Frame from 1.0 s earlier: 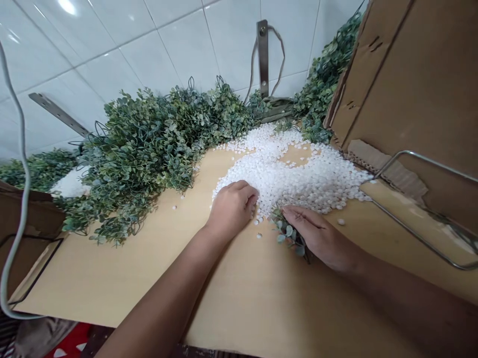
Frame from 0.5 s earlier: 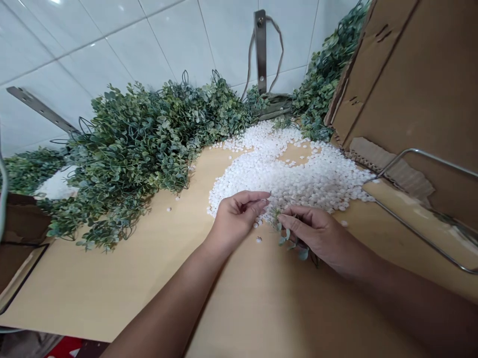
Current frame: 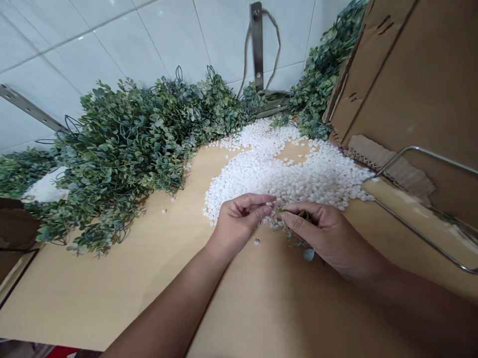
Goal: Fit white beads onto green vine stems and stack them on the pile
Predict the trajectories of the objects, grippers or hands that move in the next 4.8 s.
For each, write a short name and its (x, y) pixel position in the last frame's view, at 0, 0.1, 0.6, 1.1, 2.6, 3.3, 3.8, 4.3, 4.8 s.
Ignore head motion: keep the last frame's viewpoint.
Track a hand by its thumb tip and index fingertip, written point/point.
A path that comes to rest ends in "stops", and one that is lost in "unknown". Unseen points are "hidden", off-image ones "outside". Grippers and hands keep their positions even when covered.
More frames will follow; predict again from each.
green vine sprig: (296, 233) (296, 232) (297, 234) (298, 236) (298, 242) (296, 235) (297, 228) (293, 226) (287, 226)
left hand: (278, 208)/(278, 201) (278, 211)/(280, 202) (279, 212)/(281, 207) (283, 216)/(278, 209) (286, 214)/(282, 209) (285, 211)/(284, 204) (287, 208)/(282, 207) (287, 209)/(281, 211) (276, 200)/(271, 208)
right hand: (279, 217)/(278, 230) (280, 216)/(278, 228) (283, 211)/(287, 231) (280, 213)/(285, 231) (280, 212)/(279, 230) (280, 208)/(283, 227) (291, 193)/(288, 222) (278, 212)/(286, 223) (279, 214)/(287, 216)

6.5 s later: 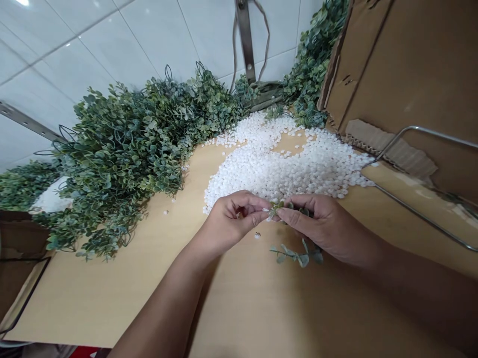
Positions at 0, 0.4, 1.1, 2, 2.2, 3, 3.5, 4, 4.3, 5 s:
green vine sprig: (296, 231) (296, 228) (298, 227) (298, 229) (299, 229) (317, 205) (315, 204) (306, 208) (286, 214) (309, 220)
left hand: (269, 215)/(271, 212) (271, 211)/(273, 207) (280, 213)/(276, 208) (288, 215)/(278, 217) (288, 214)/(278, 212) (289, 222)/(285, 217) (280, 220)/(282, 222) (273, 210)/(270, 212) (270, 200)/(264, 198) (258, 239)/(259, 246)
right hand: (277, 211)/(292, 227) (279, 211)/(290, 225) (281, 213)/(295, 227) (281, 219)/(292, 231) (280, 214)/(291, 227) (299, 181)/(305, 185) (299, 182)/(306, 189) (284, 210)/(295, 202) (270, 230)/(271, 211) (285, 207)/(296, 229)

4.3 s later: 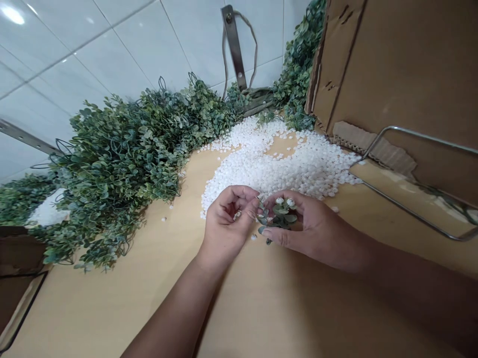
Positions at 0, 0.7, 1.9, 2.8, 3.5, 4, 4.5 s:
green vine sprig: (279, 215) (300, 219) (294, 223) stops
left hand: (263, 202)/(257, 200) (254, 240)/(256, 247) (271, 216)/(270, 211) (276, 218)/(271, 212) (274, 220)/(273, 212) (278, 219)/(275, 214) (279, 222)/(276, 215)
right hand: (264, 230)/(265, 212) (276, 208)/(288, 228) (273, 220)/(281, 233) (278, 221)/(285, 232) (279, 221)/(294, 231) stops

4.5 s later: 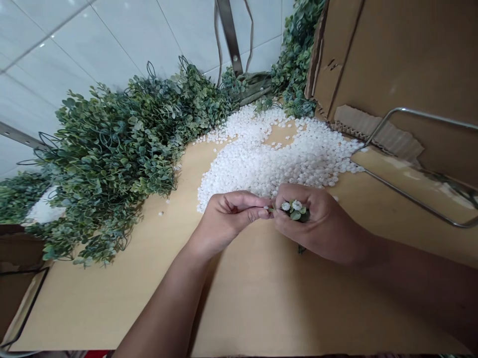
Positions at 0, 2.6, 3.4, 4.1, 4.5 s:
green vine sprig: hidden (144, 156) (259, 182) (274, 183) (299, 180)
green vine sprig: hidden hidden (253, 207) (280, 224) (293, 255)
right hand: (276, 212)/(289, 223) (155, 170)/(159, 161) (256, 191)/(269, 194) (275, 184)/(272, 174) (293, 149)/(294, 165)

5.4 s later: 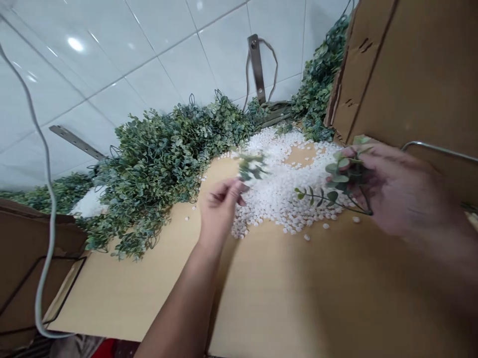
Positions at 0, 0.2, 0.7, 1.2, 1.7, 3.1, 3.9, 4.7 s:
green vine sprig: (340, 184) (341, 185) (325, 218) (302, 241) (294, 243) (291, 240) stops
green vine sprig: (252, 167) (188, 169) hidden hidden hidden hidden hidden hidden
left hand: (242, 184)/(244, 186) (192, 180)/(191, 176) (255, 205)/(260, 202) (251, 200)/(256, 200) (279, 207)/(279, 204) (283, 214)/(284, 214) (285, 210)/(282, 210) (289, 207)/(284, 206)
right hand: (351, 156)/(347, 155) (348, 156)/(353, 161) (310, 185)/(310, 204) (280, 219)/(284, 231) (284, 212)/(284, 229) (284, 216)/(295, 232) (285, 215)/(298, 230) (288, 210)/(305, 225)

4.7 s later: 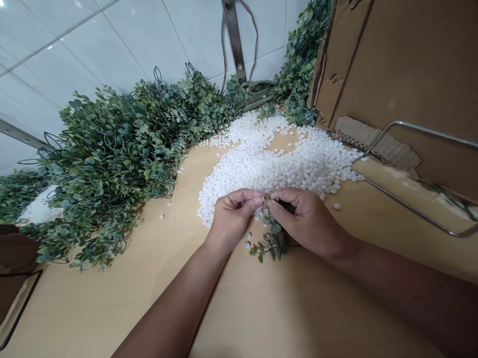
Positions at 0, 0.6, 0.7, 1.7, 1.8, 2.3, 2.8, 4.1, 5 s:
green vine sprig: (273, 234) (275, 215) (279, 215) (307, 185) (311, 185) (290, 205) (289, 207) stops
left hand: (271, 199)/(266, 198) (273, 200)/(268, 195) (281, 207)/(274, 204) (251, 205)/(256, 200) (250, 205)/(256, 201) (260, 197)/(257, 189) (269, 200)/(263, 191) (272, 205)/(265, 196) (273, 205)/(267, 198)
right hand: (270, 203)/(288, 218) (271, 187)/(275, 199) (270, 187)/(272, 199) (292, 170)/(298, 181) (294, 167)/(300, 180) (274, 194)/(280, 210) (272, 203)/(280, 216) (275, 208)/(279, 217) (278, 212)/(284, 220)

